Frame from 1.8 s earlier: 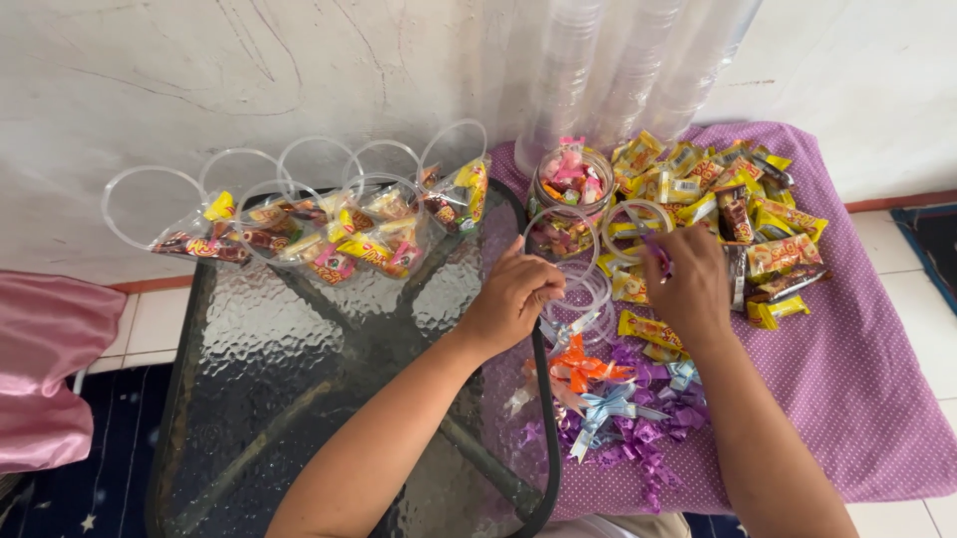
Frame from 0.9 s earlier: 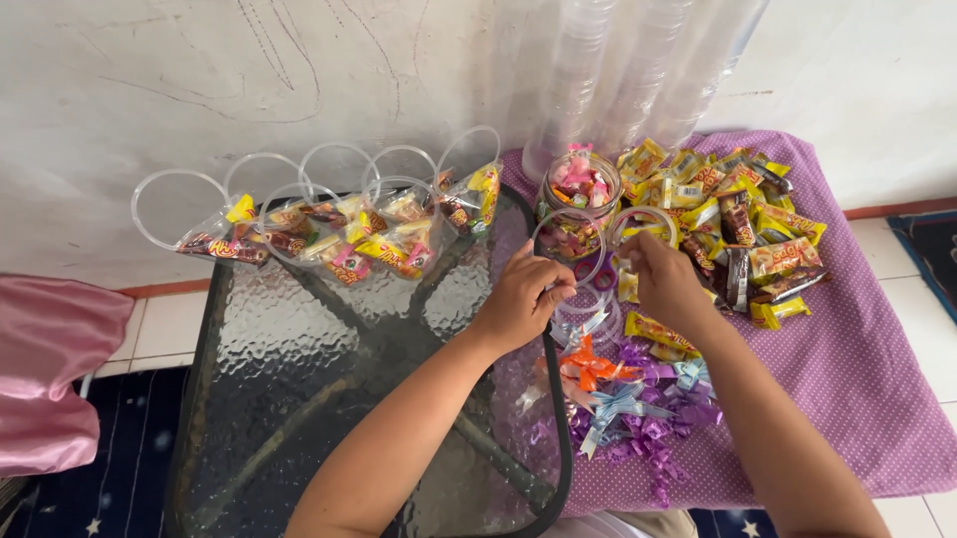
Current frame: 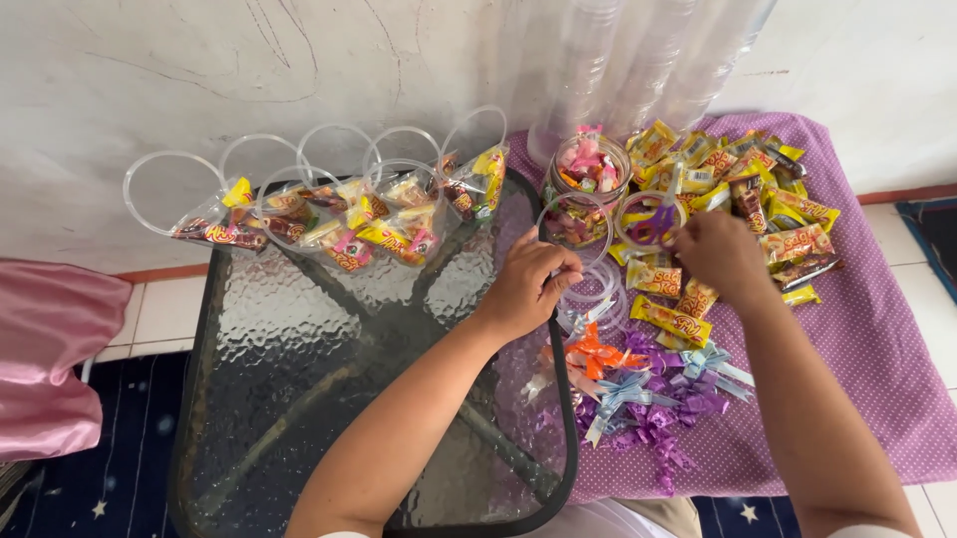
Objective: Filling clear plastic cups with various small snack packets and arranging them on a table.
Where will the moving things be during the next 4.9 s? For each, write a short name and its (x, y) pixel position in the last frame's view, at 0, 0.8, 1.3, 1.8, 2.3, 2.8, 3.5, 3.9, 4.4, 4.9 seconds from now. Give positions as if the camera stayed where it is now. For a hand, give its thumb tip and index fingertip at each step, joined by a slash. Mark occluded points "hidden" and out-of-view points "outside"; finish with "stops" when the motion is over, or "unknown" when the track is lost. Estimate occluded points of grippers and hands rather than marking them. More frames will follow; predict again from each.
purple-handled scissors: (659, 220) (696, 214) stops
right hand: (670, 242)/(680, 242) (654, 253)/(650, 241) (645, 252)/(640, 247) (595, 284)/(599, 276) (610, 262)/(593, 256) (614, 257)/(608, 256) (601, 282)/(590, 278) (597, 281)/(589, 281) (721, 275)/(724, 289) (789, 330)/(788, 319)

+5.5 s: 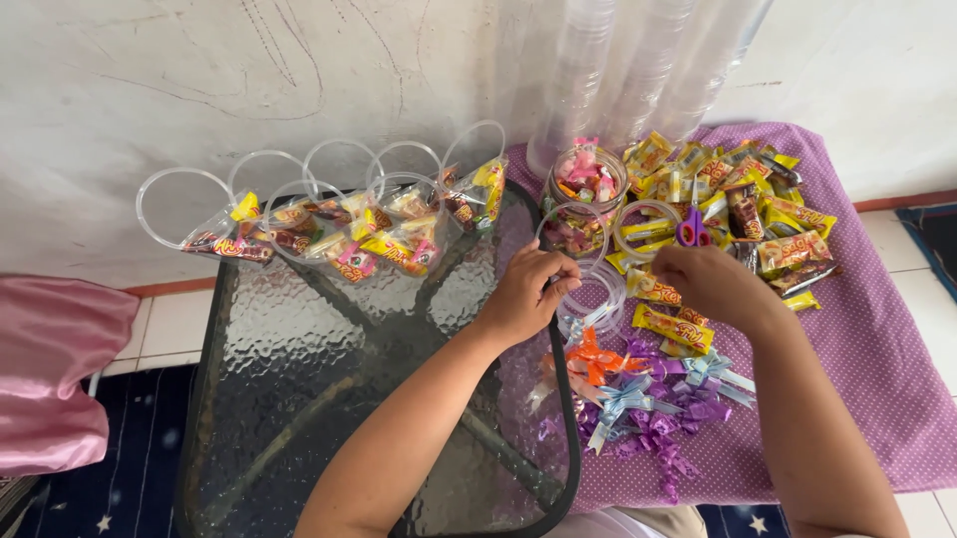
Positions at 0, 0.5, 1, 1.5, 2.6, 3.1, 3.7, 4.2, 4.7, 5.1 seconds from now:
right hand: (666, 275)/(654, 276) (735, 293)/(723, 287) (607, 274)/(616, 276) (676, 270)/(667, 268) (657, 289)/(636, 267) (636, 283)/(631, 273) (631, 296)/(626, 279) (642, 277)/(644, 274) (610, 266)/(610, 254) (591, 291)/(602, 268)

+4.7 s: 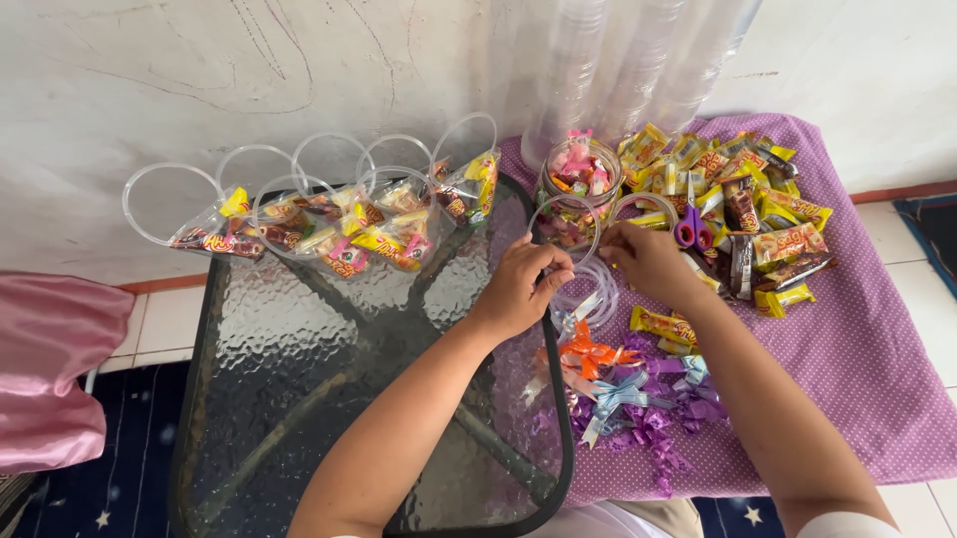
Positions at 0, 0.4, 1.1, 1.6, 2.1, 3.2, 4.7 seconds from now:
clear plastic ring: (565, 233) (564, 235) (564, 234) (569, 241) (578, 242) (633, 207) (622, 275)
left hand: (572, 271)/(569, 271) (572, 272)/(569, 270) (573, 273)/(570, 270) (576, 279)/(573, 275) (587, 296)/(581, 291) (609, 324)/(600, 272) (592, 298)/(595, 296)
right hand: (605, 260)/(605, 248) (586, 286)/(597, 262) (605, 268)/(621, 254) (628, 261)/(633, 257) (710, 200)/(705, 208) (653, 243)/(655, 245) (631, 252)/(631, 251)

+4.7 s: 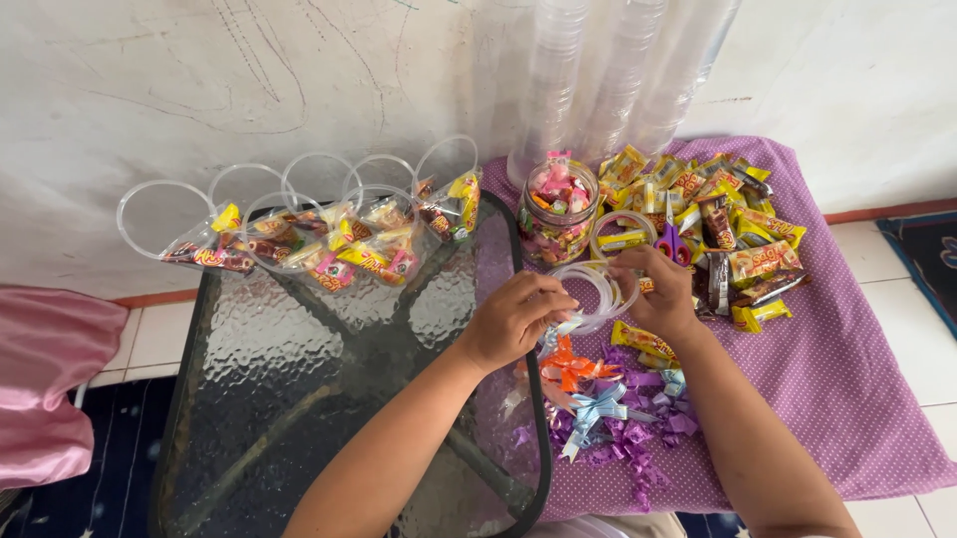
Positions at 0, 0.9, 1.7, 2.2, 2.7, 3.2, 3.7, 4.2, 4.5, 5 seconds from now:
clear plastic cup: hidden hidden hidden hidden hidden (562, 233) (536, 222) (579, 285) (580, 300) (575, 284)
short stack of clear plastic cups: hidden hidden hidden hidden hidden (584, 219) (639, 183) (640, 164) (559, 213) (526, 211)
left hand: (569, 310)/(572, 308) (550, 288)/(566, 279) (554, 302)/(568, 289) (549, 299)/(562, 285) (534, 282)/(545, 268) (533, 272)/(534, 259) (515, 259)/(520, 257) (522, 273)/(533, 268) (531, 276)/(539, 280) (522, 261)/(527, 262)
right hand: (610, 266)/(609, 265) (665, 229)/(648, 219) (535, 7)/outside unknown

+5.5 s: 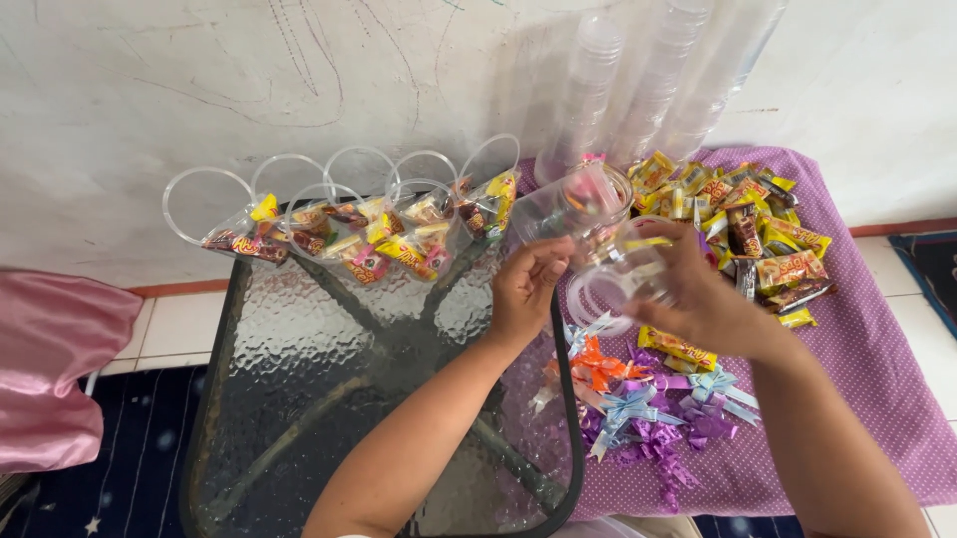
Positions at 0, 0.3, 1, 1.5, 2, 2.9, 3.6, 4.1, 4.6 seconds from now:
clear plastic cup: (616, 279) (583, 231) (599, 279) (594, 285) (576, 261) (579, 269) (573, 250) stops
short stack of clear plastic cups: (571, 211) (694, 209) outside hidden hidden hidden hidden hidden hidden
left hand: (563, 258)/(570, 246) (553, 258)/(557, 247) (553, 261)/(568, 272) (574, 282)/(556, 271) (575, 268)/(543, 249) (600, 294)/(564, 226) (586, 279)/(572, 228) (578, 270)/(564, 228) (579, 269)/(565, 227)
right hand: (626, 309)/(635, 237) (720, 230)/(733, 181) outside (600, 27)/outside (594, 268)/(607, 189) (572, 304)/(603, 252) (611, 279)/(607, 243) (665, 267)/(659, 250) (670, 248)/(670, 247)

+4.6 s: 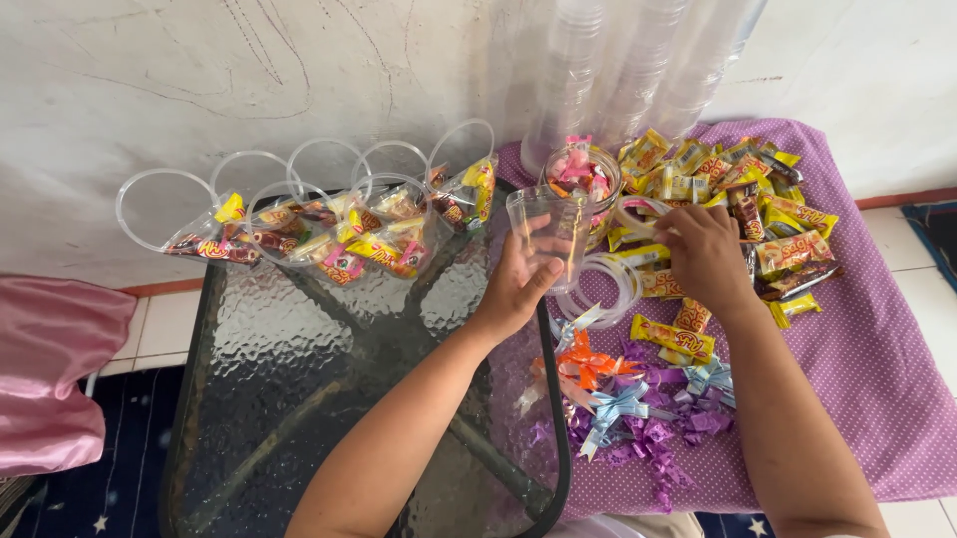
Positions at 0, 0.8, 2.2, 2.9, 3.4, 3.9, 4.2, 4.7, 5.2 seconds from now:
roll of clear tape: (646, 218) (708, 193) hidden (698, 230) stops
clear plastic cup: (549, 238) (546, 239) (565, 251) (578, 263) (590, 280) (589, 282) (582, 273) (580, 273) (582, 287)
yellow snack packet: (636, 233) (636, 233) (670, 213) (663, 207) (607, 252) (573, 274) (572, 269) (574, 269) (563, 284)
left hand: (558, 265)/(544, 218) (557, 265)/(542, 218) (573, 288)/(562, 230) (579, 302)/(578, 249) (586, 319)/(590, 258) (586, 320)/(590, 262) (584, 310)/(580, 247) (589, 323)/(579, 251) (587, 325)/(584, 259)
right hand: (660, 234)/(661, 233) (683, 214)/(700, 213) (667, 217)/(701, 195) (689, 212)/(691, 201) (644, 239)/(618, 238) (608, 250)/(587, 247) (589, 278)/(581, 253) (588, 254)/(579, 247) (578, 277)/(563, 260)

